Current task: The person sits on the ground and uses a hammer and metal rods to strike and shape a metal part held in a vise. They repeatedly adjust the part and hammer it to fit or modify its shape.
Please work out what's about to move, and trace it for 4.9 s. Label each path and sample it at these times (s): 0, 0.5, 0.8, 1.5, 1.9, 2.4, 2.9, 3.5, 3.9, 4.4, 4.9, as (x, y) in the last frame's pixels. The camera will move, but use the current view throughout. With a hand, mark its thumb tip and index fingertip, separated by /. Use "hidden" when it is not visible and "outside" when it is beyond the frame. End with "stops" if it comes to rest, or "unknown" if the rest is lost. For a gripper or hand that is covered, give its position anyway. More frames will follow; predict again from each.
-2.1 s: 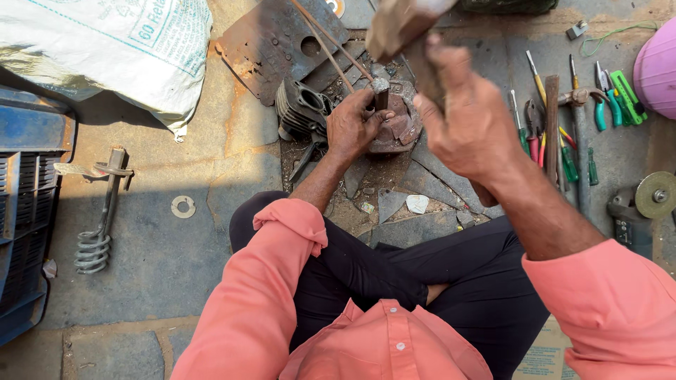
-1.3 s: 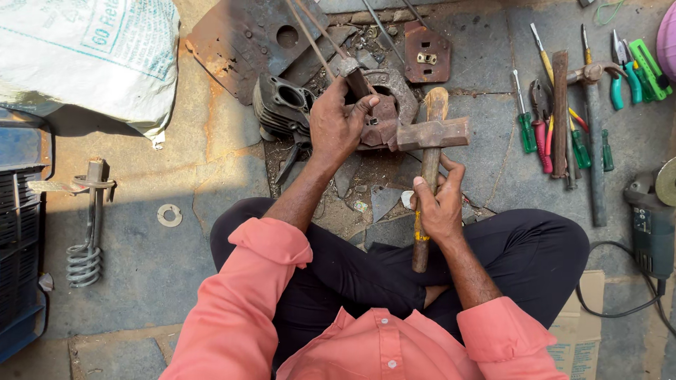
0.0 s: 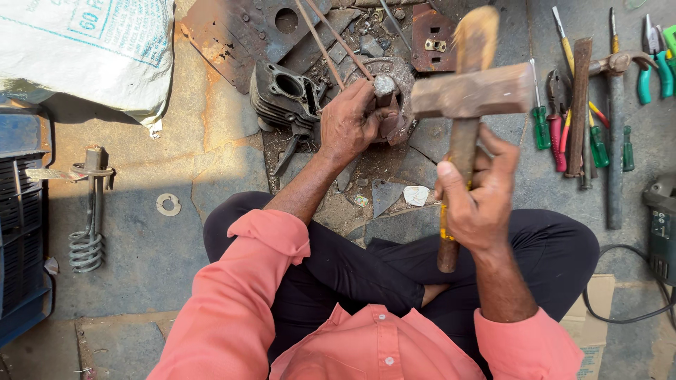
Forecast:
short sledgehammer with wooden handle: (464, 142) (459, 130) (504, 152) (486, 164) (477, 164) stops
steel chisel punch: (383, 93) (390, 104) (364, 71) (421, 186) (400, 169) stops
rusty plate with two rust-brown rods: (390, 121) (390, 121) (390, 121) (390, 121) (384, 127) (374, 124) (256, 147) (195, 106) outside outside hidden
left hand: (390, 113)/(379, 93) (394, 118)/(388, 92) (383, 91)/(370, 79) (409, 197)/(396, 190) (384, 150)/(379, 94) (379, 135)/(361, 62) (317, 147)/(259, 94) (246, 112)/(152, 72) outside (279, 57)/(254, 41) (305, 63)/(290, 37)
right hand: (446, 166)/(479, 136) (445, 144)/(477, 103) (489, 170)/(520, 139) (473, 167)/(501, 158) (460, 175)/(494, 161) (441, 195)/(470, 172) (411, 200)/(434, 175) (402, 186)/(424, 163) (403, 185)/(421, 164) (401, 193)/(416, 169) (414, 191)/(427, 169)

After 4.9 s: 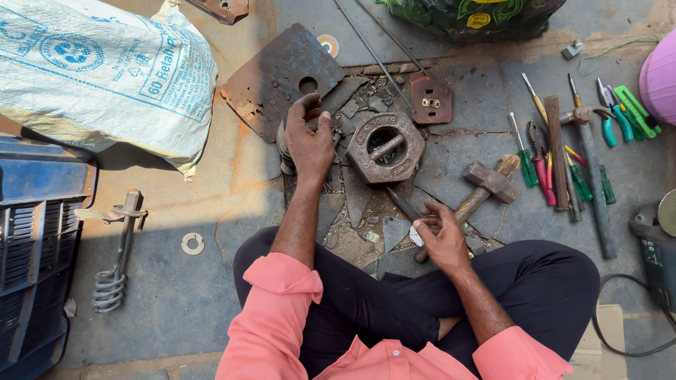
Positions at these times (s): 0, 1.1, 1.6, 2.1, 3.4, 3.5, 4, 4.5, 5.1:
steel chisel punch: (404, 205) (404, 205) (404, 205) (404, 205) (404, 205) (404, 205) (404, 205) (404, 205) (414, 191)
rusty slotted plate with two grey rods: (430, 100) (430, 100) (427, 97) (426, 94) (393, 150) (394, 150) (397, 150) (399, 144) (410, 155)
left hand: (325, 114)/(314, 96) (268, 97)/(269, 93) (272, 98)/(271, 93) (285, 94)/(285, 88) (369, 131)/(355, 102) (367, 129)/(352, 102) (364, 134)/(358, 111) (366, 123)/(357, 101) (420, 211)/(423, 205)
right hand: (417, 223)/(428, 203) (410, 210)/(417, 193) (431, 129)/(442, 74) (427, 123)/(433, 79) (394, 185)/(418, 164) (393, 186)/(418, 166) (397, 185)/(420, 168) (457, 193)/(475, 191) (468, 199)/(489, 201)

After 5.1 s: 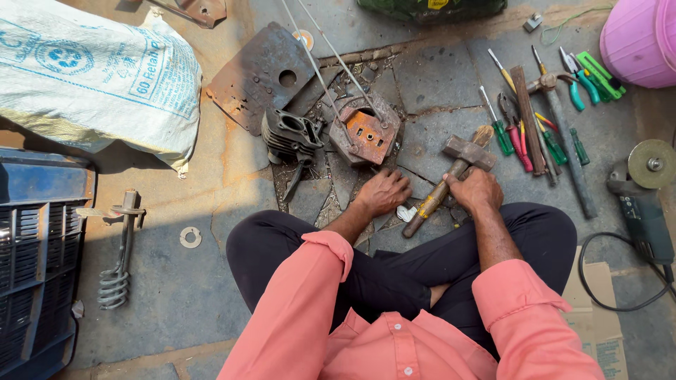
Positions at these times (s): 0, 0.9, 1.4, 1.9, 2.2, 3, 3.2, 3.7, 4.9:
short sledgehammer with wooden handle: (454, 174) (455, 172) (452, 171) (451, 170) (450, 171) (463, 169) (468, 125) (391, 130) (406, 115)
steel chisel punch: (391, 177) (350, 108) (351, 108) (351, 108) (352, 110) (373, 118) (384, 123) hidden (377, 123)
left hand: (401, 196)/(403, 191) (363, 119)/(353, 108) (365, 118)/(352, 109) (365, 119)/(352, 109) (366, 121)/(353, 108) (373, 128)/(373, 118) (381, 134)/(383, 114) (381, 140)/(384, 130) (381, 133)/(376, 125)
right hand: (445, 179)/(467, 179) (442, 181)/(465, 179) (440, 185)/(466, 182) (441, 185)/(465, 183) (441, 186)/(463, 186) (459, 158)/(457, 158) (465, 144)/(469, 128) (409, 156)/(426, 139) (417, 145)/(443, 115)

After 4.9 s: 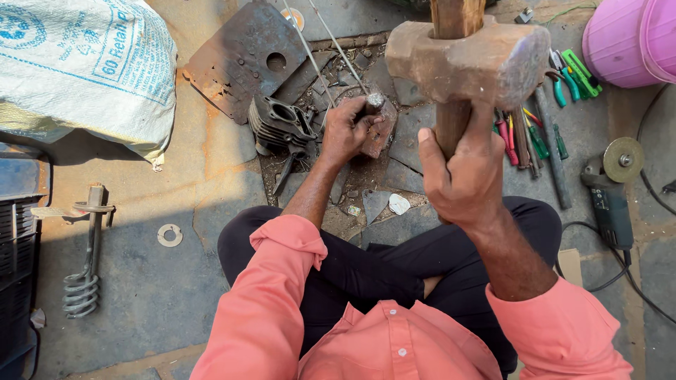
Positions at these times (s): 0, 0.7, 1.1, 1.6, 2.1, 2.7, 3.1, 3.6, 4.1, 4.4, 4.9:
short sledgehammer with wooden handle: (452, 118) (402, 126) (415, 147) (403, 146) (403, 147) (403, 147) (402, 146) (439, 140) (421, 207) (398, 204) (392, 196)
steel chisel punch: (372, 107) (363, 103) (357, 102) (346, 104) (340, 101) (338, 102) (344, 101) (371, 120) (348, 106) (346, 107) (343, 99)
left hand: (376, 118)/(371, 109) (370, 122)/(374, 109) (369, 111)/(365, 102) (359, 113)/(350, 103) (355, 110)/(347, 101) (353, 109)/(345, 100) (359, 112)/(352, 99) (368, 130)/(374, 112) (359, 117)/(355, 107) (359, 114)/(353, 103) (356, 111)/(350, 103)
right hand: (428, 139)/(458, 106) (407, 148)/(423, 126) (402, 156)/(417, 152) (398, 163)/(415, 147) (397, 163)/(415, 145) (397, 163)/(414, 147) (397, 164)/(413, 148) (423, 158)/(434, 148) (403, 214)/(405, 210) (385, 210)/(388, 207) (378, 207)/(383, 202)

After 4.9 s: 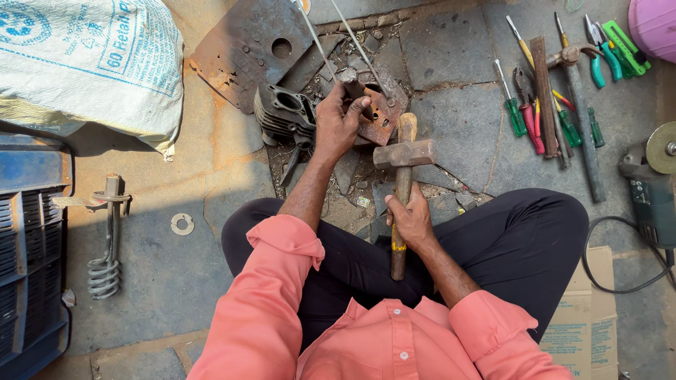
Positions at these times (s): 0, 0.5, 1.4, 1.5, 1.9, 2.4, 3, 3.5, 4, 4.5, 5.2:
short sledgehammer with wooden handle: (404, 188) (407, 188) (412, 191) (412, 190) (420, 185) (424, 187) (425, 188) (438, 179) (442, 188) (443, 189) (493, 83)
steel chisel punch: (354, 88) (351, 82) (327, 73) (326, 71) (325, 57) (355, 73) (365, 80) (364, 85) (355, 76) (358, 75) (381, 96)
left hand: (367, 100)/(361, 91) (362, 90)/(356, 84) (353, 79)/(336, 70) (350, 79)/(335, 69) (336, 64)/(332, 63) (366, 82)/(358, 64) (376, 91)/(372, 69) (372, 96)/(370, 78) (365, 85)/(363, 67) (369, 86)/(365, 67) (373, 108)/(379, 88)
right hand: (389, 199)/(394, 194) (392, 198)/(398, 193) (397, 201)/(403, 195) (398, 200)/(403, 196) (404, 197)/(409, 191) (408, 198)/(412, 191) (409, 200)/(415, 195) (420, 194)/(428, 188) (424, 202)/(431, 197) (427, 203)/(433, 197) (452, 106)/(488, 74)

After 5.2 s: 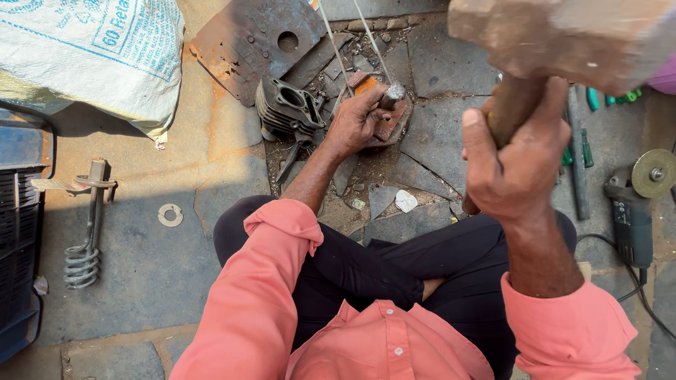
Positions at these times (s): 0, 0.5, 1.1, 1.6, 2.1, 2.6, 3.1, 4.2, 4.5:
short sledgehammer with wooden handle: (518, 97) (473, 131) (464, 162) (475, 161) (442, 157) (423, 155) (498, 153) (415, 132) (482, 128)
steel chisel punch: (390, 98) (366, 81) (371, 87) (388, 113) (386, 120) (378, 99) (364, 93) (371, 107) (373, 112)
left hand: (381, 109)/(390, 89) (375, 94)/(373, 88) (378, 99)/(377, 90) (376, 122)/(390, 107) (372, 129)/(392, 110) (375, 117)/(377, 108) (369, 107)/(369, 83) (374, 127)/(384, 113) (374, 118)/(376, 102)
right hand: (474, 117)/(513, 87) (453, 159)/(468, 150) (446, 183)/(459, 179) (450, 182)/(464, 172) (427, 171)/(446, 158) (414, 175)/(436, 157) (459, 176)/(489, 148) (411, 157)/(434, 140) (449, 154)/(472, 132)

